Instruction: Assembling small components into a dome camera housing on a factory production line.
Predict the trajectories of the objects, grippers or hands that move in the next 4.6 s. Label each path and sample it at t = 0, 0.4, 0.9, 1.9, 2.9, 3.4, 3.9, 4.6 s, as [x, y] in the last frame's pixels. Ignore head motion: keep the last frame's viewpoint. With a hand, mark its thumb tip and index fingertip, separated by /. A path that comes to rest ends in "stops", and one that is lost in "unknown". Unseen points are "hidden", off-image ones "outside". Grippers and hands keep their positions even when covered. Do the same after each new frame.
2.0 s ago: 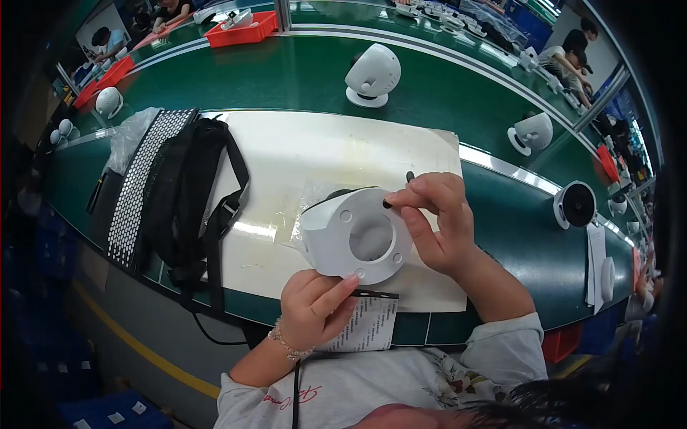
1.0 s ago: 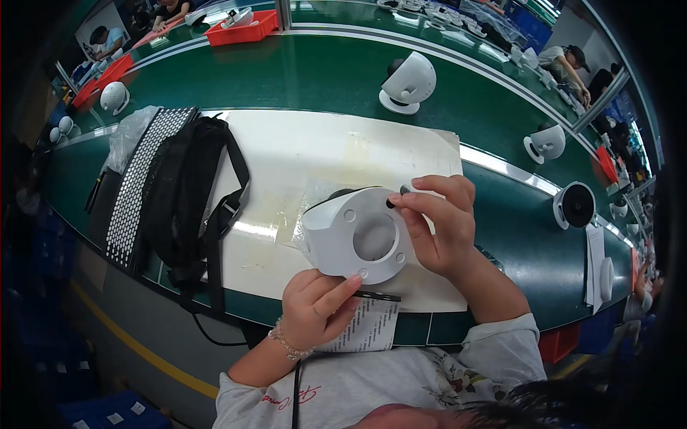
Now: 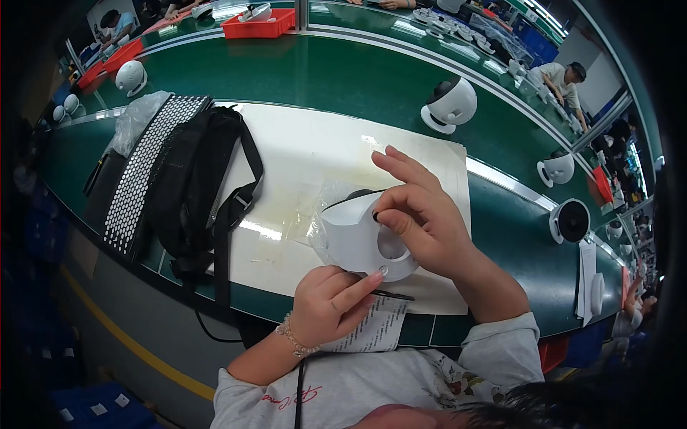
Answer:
white dome camera housing: [363, 234] [364, 233] [384, 224] [380, 258] stops
white dome camera housing: [450, 104] [450, 104] [474, 113] [508, 182] stops
black adhesive pad sheet with white dots: [374, 321] [373, 320] [375, 316] [330, 352] [273, 299] [273, 303] [280, 294] [281, 293]
left hand: [368, 296]/[383, 273] [367, 295]/[381, 272] [361, 293]/[376, 273] [292, 322]/[304, 323] [203, 248]/[231, 208] [255, 309]/[263, 291] [270, 310]/[273, 285] [261, 276]/[264, 259]
right hand: [385, 218]/[384, 214] [383, 219]/[381, 212] [451, 145]/[453, 139] [470, 221]/[473, 206] [314, 300]/[297, 288] [315, 324]/[316, 264] [312, 316]/[305, 296] [327, 317]/[324, 316]

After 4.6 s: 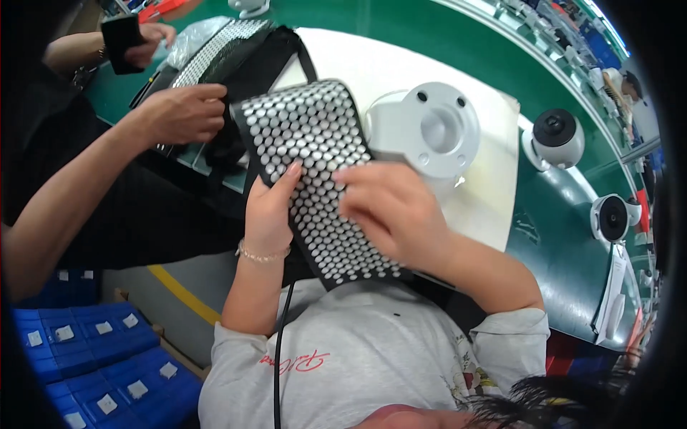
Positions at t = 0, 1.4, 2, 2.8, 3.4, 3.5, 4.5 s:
black adhesive pad sheet with white dots: [313, 180] [325, 180] [336, 188] [350, 204] [357, 205] [360, 205] [371, 225]
left hand: [296, 166]/[303, 152] [291, 172]/[297, 156] [320, 225]/[318, 195] [312, 231]/[305, 188] [319, 225]/[308, 173] [320, 226]/[310, 174] [325, 235]/[328, 184]
right hand: [356, 211]/[353, 204] [453, 177]/[456, 164] [444, 231]/[442, 204] [399, 248]/[392, 240] [405, 258]/[395, 237] [407, 260]/[397, 237] [441, 251]/[442, 243]

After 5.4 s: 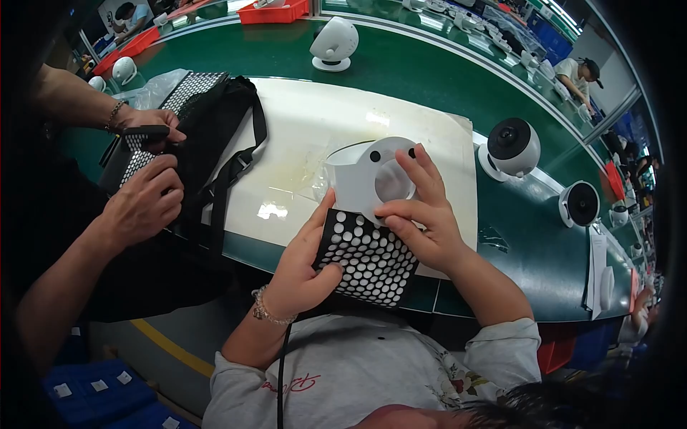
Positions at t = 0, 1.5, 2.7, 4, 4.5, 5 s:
white dome camera housing: [376, 179] [429, 93] [563, 153] stops
white dome camera housing: [334, 43] [334, 43] [417, 58] [360, 168] stops
black adhesive pad sheet with white dots: [367, 260] [351, 251] [357, 256] [365, 254] stops
left hand: [331, 263]/[356, 228] [320, 261]/[333, 209] [328, 258]/[343, 206] [323, 266]/[332, 237] [317, 264]/[317, 235] [324, 265]/[323, 231]
right hand: [388, 223]/[380, 214] [459, 100]/[459, 104] [406, 91]/[412, 83] [406, 275]/[424, 207] [417, 283]/[419, 201] [424, 281]/[418, 217]

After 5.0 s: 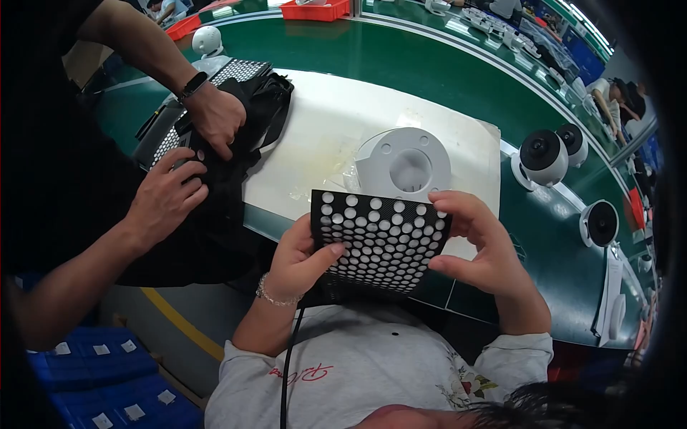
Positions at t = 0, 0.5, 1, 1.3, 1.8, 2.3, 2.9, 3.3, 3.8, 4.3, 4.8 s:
black adhesive pad sheet with white dots: [378, 240] [390, 238] [437, 214] [437, 208] [453, 209] [446, 208] [451, 205] [450, 189] [462, 212] [456, 211] [437, 215]
left hand: [338, 247]/[341, 214] [350, 248]/[354, 217] [369, 279]/[383, 247] [368, 265]/[379, 249] [342, 256]/[359, 252] [323, 233]/[356, 248] [325, 232]/[360, 250] [315, 238]/[346, 251] [347, 249]/[365, 269] [355, 249]/[353, 276] [336, 283]/[324, 282]
right hand: [433, 274]/[433, 208] [419, 284]/[430, 202] [508, 164]/[498, 154] [516, 144]/[504, 142] [554, 122]/[544, 128] [545, 119]/[537, 124] [548, 128]/[540, 129] [543, 129]/[535, 128] [546, 131]/[538, 134] [537, 134]/[531, 139] [510, 139]/[507, 146]

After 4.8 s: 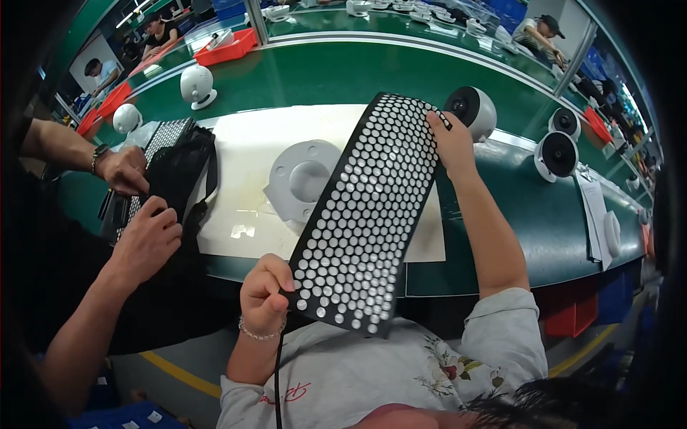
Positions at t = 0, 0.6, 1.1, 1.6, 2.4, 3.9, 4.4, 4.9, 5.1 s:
black adhesive pad sheet with white dots: [367, 212] [378, 189] [433, 198] [305, 155] [182, 139] [146, 183] stops
left hand: [282, 305]/[279, 306] [305, 291]/[278, 268] [307, 304]/[297, 241] [249, 275]/[243, 247] [167, 270]/[161, 256] [137, 232]/[133, 222] [116, 233]/[108, 242] [116, 232]/[109, 240] [116, 232]/[103, 237]
right hand: [428, 112]/[429, 119] [457, 96]/[451, 96] [548, 138]/[531, 107] [413, 86]/[428, 53] [435, 96]/[436, 69] [449, 154]/[447, 145] [507, 194]/[507, 185] [503, 199]/[505, 188] [499, 201]/[502, 189]

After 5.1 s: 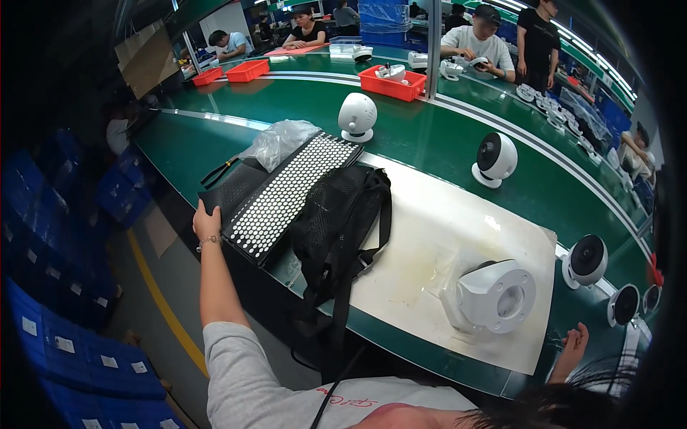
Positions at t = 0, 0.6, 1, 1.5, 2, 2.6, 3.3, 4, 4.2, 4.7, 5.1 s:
white dome camera housing: [495, 159] [495, 159] [495, 159] [495, 159] [495, 159] [495, 159] [495, 159] [573, 205] [578, 236] [595, 271] [595, 271]
solid black adhesive pad sheet: [232, 187] [215, 160] [249, 303] [470, 362] [509, 305] [519, 362] [476, 353] [468, 348] stops
left hand: [219, 206]/[201, 201] [169, 163]/[154, 159] [79, 173]/[40, 144] [474, 386]/[473, 385] [443, 391]/[406, 326] [449, 426]/[443, 293] [438, 351]/[438, 336] [420, 347]/[419, 339] [417, 350]/[417, 340] [426, 349]/[426, 345] [434, 356]/[434, 353]
right hand: [574, 333]/[580, 324] [587, 331]/[590, 324] [545, 357]/[561, 314] [547, 380]/[506, 295] [542, 332]/[543, 280] [514, 362]/[545, 291] [496, 352]/[501, 332] [544, 222]/[552, 218] [550, 255]/[556, 248] [559, 310]/[563, 295] [506, 354]/[515, 341]

